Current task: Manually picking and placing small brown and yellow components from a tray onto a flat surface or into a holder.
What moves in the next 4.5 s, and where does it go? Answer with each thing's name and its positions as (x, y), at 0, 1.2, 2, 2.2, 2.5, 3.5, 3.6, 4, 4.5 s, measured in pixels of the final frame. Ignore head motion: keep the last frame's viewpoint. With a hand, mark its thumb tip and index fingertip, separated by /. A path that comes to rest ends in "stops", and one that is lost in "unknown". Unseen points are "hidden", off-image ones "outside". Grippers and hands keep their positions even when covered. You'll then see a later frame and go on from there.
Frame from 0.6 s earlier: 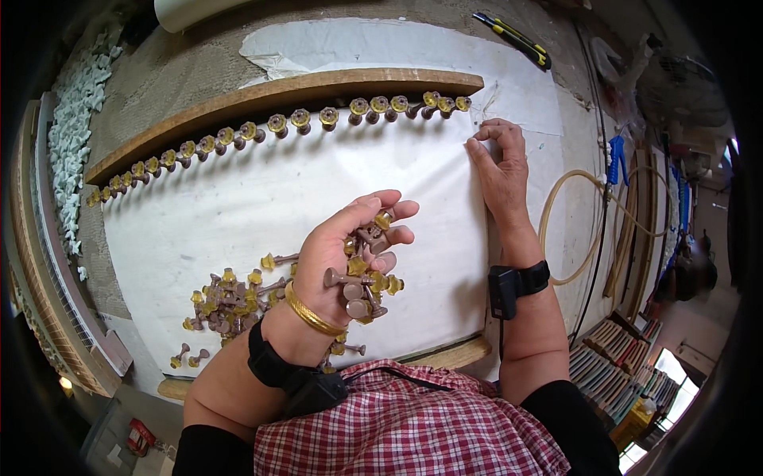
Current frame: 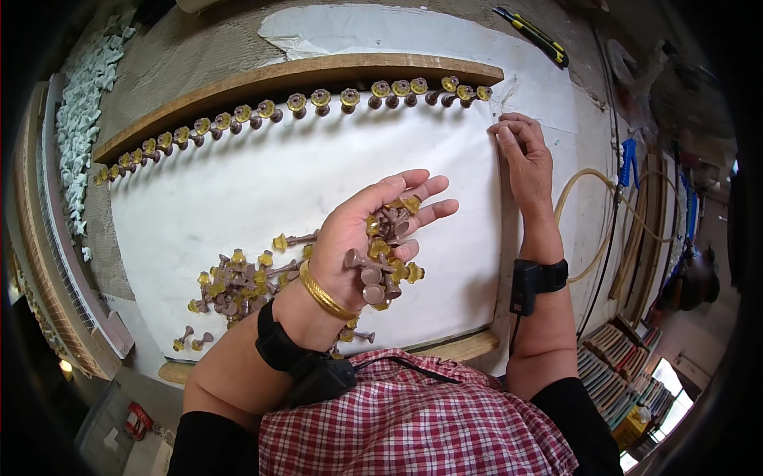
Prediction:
handful of brown and yellow components: (385, 250) (383, 261) (383, 257) (385, 256) (379, 252) (364, 206) (345, 198) (247, 221) (243, 348)
brown peg with yellow cap: hidden (443, 205) (492, 103) stops
left hand: (395, 181)/(423, 176) (409, 202)/(421, 199) (400, 190)/(419, 194) (401, 188)/(419, 193) (388, 179)/(414, 188) (335, 160)/(375, 160) (313, 156)/(354, 153) (228, 188)/(247, 189) (219, 319)/(234, 332)
right hand: (501, 131)/(498, 127) (434, 209)/(435, 196) (489, 108)/(491, 103) (488, 109)/(492, 102) (487, 151)/(493, 140) (433, 276)/(438, 255) (419, 315)/(418, 306) (419, 378)/(421, 371) (460, 422)/(460, 416)

